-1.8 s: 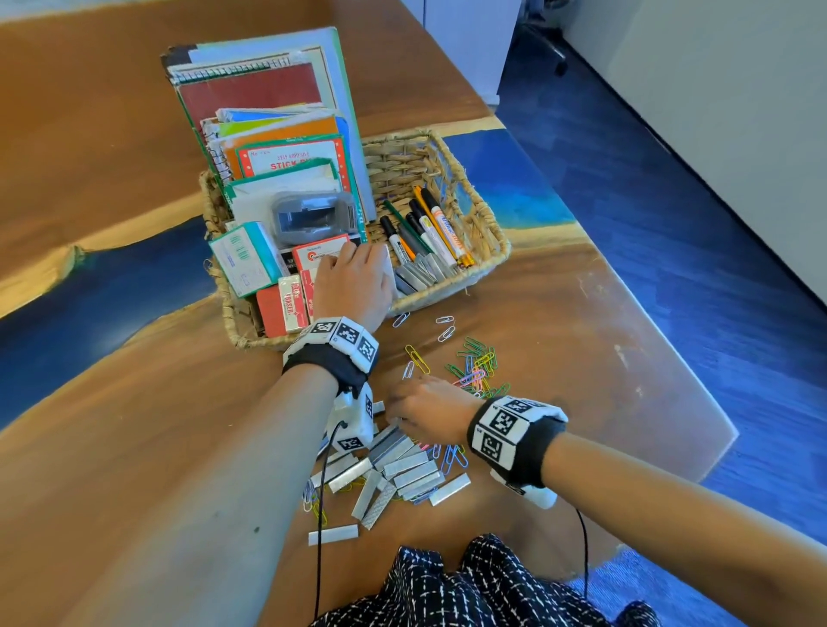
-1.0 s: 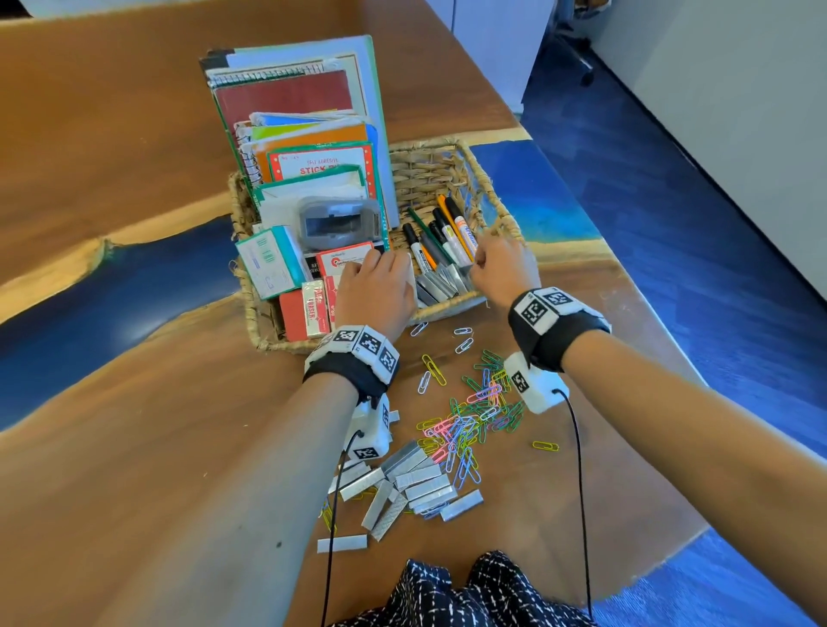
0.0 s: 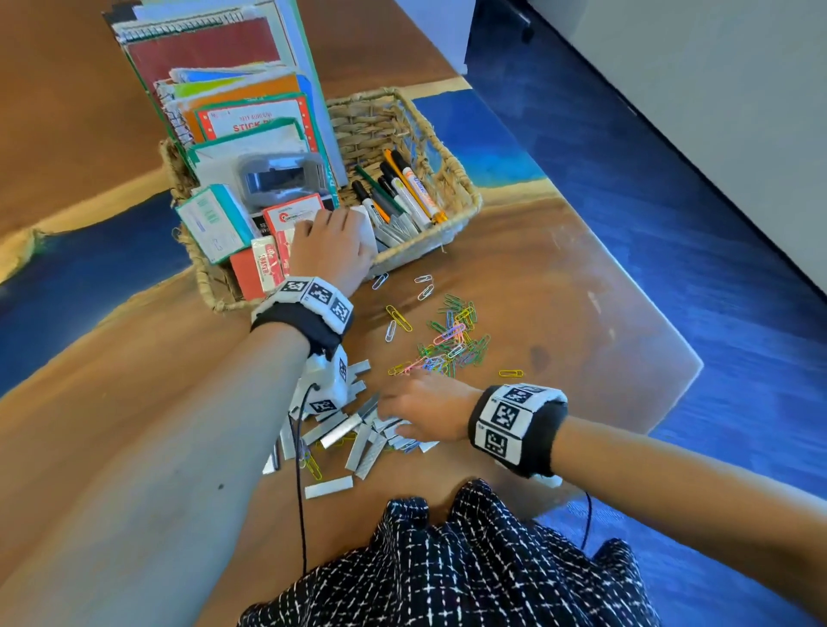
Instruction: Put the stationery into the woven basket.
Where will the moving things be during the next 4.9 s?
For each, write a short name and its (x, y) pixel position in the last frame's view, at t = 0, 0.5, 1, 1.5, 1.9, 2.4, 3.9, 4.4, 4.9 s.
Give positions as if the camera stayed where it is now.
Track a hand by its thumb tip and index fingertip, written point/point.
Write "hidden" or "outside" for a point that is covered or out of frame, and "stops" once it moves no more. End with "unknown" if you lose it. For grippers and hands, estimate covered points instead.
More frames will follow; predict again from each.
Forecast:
silver staple strip: (370, 407) (390, 347) hidden hidden hidden hidden hidden hidden hidden
left hand: (359, 232)/(356, 215) (358, 232)/(358, 213) (378, 221)/(380, 212) (372, 229)/(375, 210) (326, 246)/(318, 223) (318, 258)/(312, 234) stops
right hand: (395, 417)/(386, 409) (387, 351)/(385, 343) (426, 205)/(416, 187) (429, 198)/(422, 199) (388, 370)/(376, 362) (390, 395)/(382, 397) (419, 207)/(421, 213) (397, 219)/(403, 225) (363, 365)/(352, 356)

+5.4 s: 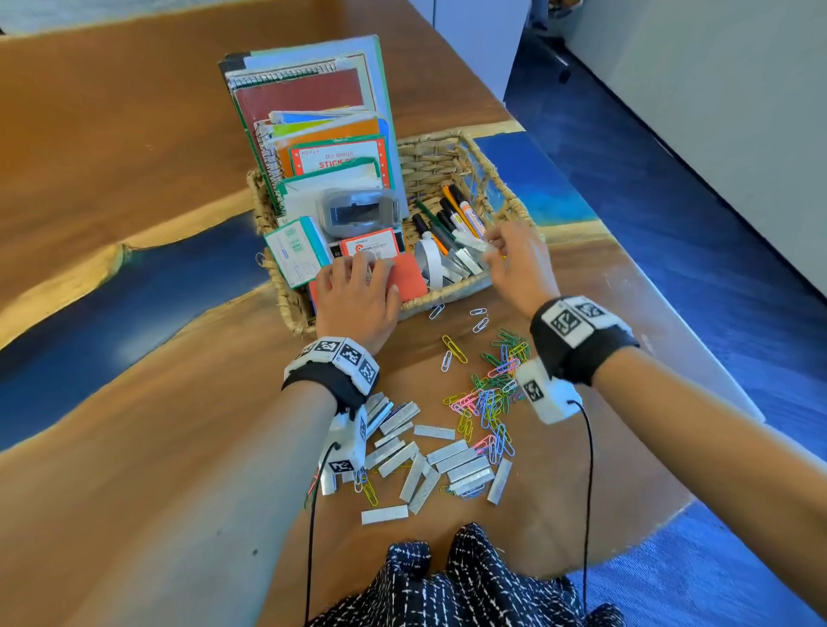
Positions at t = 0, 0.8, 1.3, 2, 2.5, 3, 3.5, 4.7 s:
silver staple strip: (434, 432) (434, 432) (430, 433) (462, 242) hidden hidden hidden hidden
silver staple strip: (399, 416) (399, 416) (399, 416) (399, 416) (399, 416) (401, 419) (472, 231) hidden
right hand: (488, 251)/(484, 239) (460, 277)/(458, 280) (423, 438)/(426, 421) (472, 250)/(473, 242) (438, 285)/(440, 283) (417, 412)/(400, 402) (486, 240)/(490, 236) (412, 416)/(397, 401)

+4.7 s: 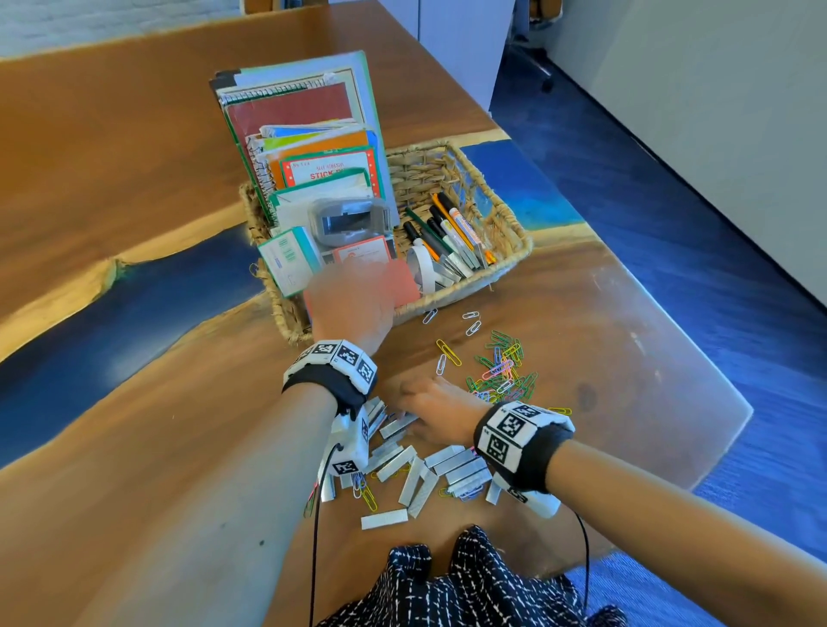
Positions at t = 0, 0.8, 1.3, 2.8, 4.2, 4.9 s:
left hand: (381, 289)/(372, 273) (382, 290)/(374, 277) (394, 293)/(381, 267) (423, 258)/(427, 258) (378, 285)/(364, 268) (376, 282)/(361, 267)
right hand: (409, 420)/(393, 405) (488, 250)/(484, 245) (465, 257)/(464, 261) (454, 271)/(444, 269) (402, 370)/(401, 368) (381, 400)/(358, 387)

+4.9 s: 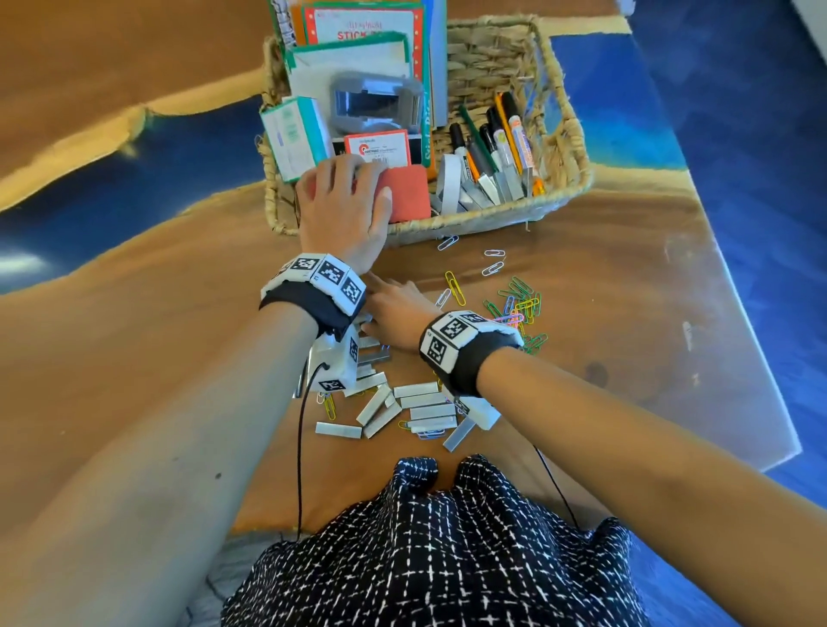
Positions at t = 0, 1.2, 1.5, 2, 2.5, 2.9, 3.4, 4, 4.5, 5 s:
silver staple strip: hidden (341, 320) (341, 320) (361, 331) hidden hidden hidden hidden hidden hidden
silver staple strip: hidden (329, 343) (329, 343) (329, 343) (329, 343) (329, 343) (332, 351) (350, 234) hidden hidden
left hand: (381, 186)/(373, 166) (277, 171)/(267, 160) (278, 186)/(272, 167) (276, 186)/(272, 172) (274, 188)/(273, 182) (276, 187)/(274, 179) (275, 192)/(273, 182) stops
right hand: (367, 318)/(350, 299) (494, 173)/(502, 163) (352, 304)/(346, 299) (388, 318)/(368, 302) (519, 160)/(519, 135) (533, 176)/(543, 162) (344, 342)/(345, 326) (394, 234)/(398, 229) (552, 164)/(560, 149) (377, 317)/(375, 311)

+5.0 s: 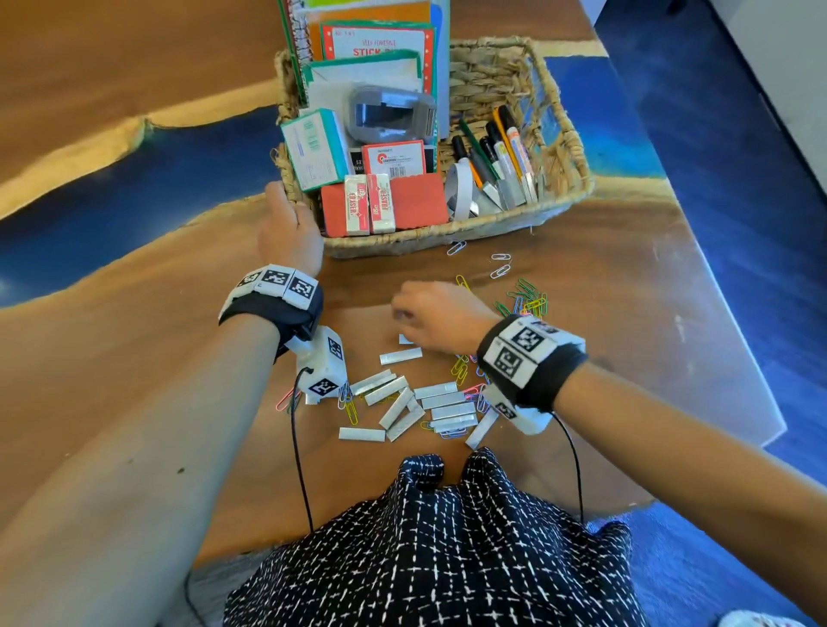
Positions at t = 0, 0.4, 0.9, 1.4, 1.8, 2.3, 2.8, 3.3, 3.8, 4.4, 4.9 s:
silver staple strip: (407, 339) (422, 336) (458, 272) hidden hidden hidden hidden hidden hidden hidden hidden
silver staple strip: (401, 356) (401, 356) (401, 356) (401, 356) (401, 356) (437, 302) hidden hidden hidden hidden hidden
silver staple strip: (435, 389) (435, 389) (435, 389) (435, 389) (435, 389) (435, 389) (435, 389) (435, 389) (434, 388) (498, 216) hidden
left hand: (294, 200)/(292, 196) (294, 200)/(292, 194) (293, 197)/(292, 192) (293, 200)/(292, 194) (292, 198)/(288, 194) (294, 202)/(275, 186) (441, 183)/(426, 172) (436, 174)/(421, 163) (436, 159)/(420, 143) (434, 154)/(419, 147) (439, 146)/(426, 140)
right hand: (399, 319)/(395, 314) (425, 337)/(415, 319) (447, 260)/(452, 264) (546, 164)/(541, 171) (432, 264)/(430, 268) (423, 302)/(427, 289) (552, 159)/(548, 147) (505, 213)/(507, 210) (417, 389)/(413, 367) (492, 212)/(494, 203) (523, 161)/(526, 163)

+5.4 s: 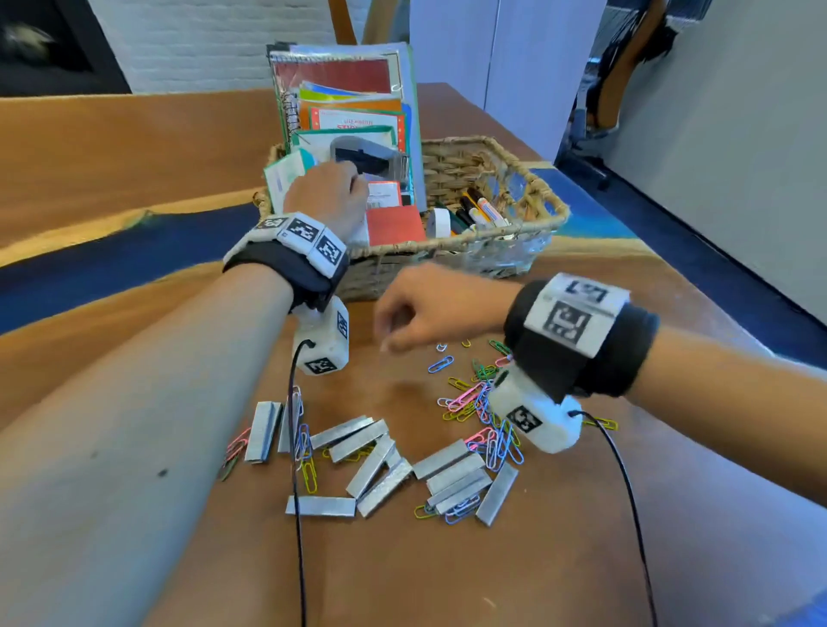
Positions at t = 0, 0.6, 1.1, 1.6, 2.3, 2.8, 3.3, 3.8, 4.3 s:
silver staple strip: (320, 505) (320, 505) (320, 505) (320, 505) (320, 505) (320, 505) (322, 499) (334, 445) (334, 445)
silver staple strip: (496, 494) (496, 494) (496, 494) (496, 494) (496, 494) (496, 494) (493, 514) (509, 502) (509, 502)
silver staple strip: (340, 430) (348, 444) (432, 380) (438, 386) hidden hidden hidden hidden hidden
bunch of staple strips and paper clips: (271, 433) (271, 433) (271, 433) (271, 433) (276, 433) (335, 414) (412, 365) stops
left hand: (357, 168)/(344, 199) (356, 181)/(353, 201) (355, 183)/(353, 197) (295, 165)/(282, 163) (279, 234)/(290, 192) (271, 225)/(279, 188) (308, 200)/(300, 176) (357, 177)/(347, 157) (354, 184)/(347, 175)
right hand: (383, 344)/(385, 348) (350, 440)/(357, 428) (432, 375)/(436, 370) (521, 182)/(510, 160) (309, 442)/(266, 416) (331, 492)/(288, 446) (377, 539)/(329, 508) (453, 343)/(442, 330) (457, 329)/(451, 335)

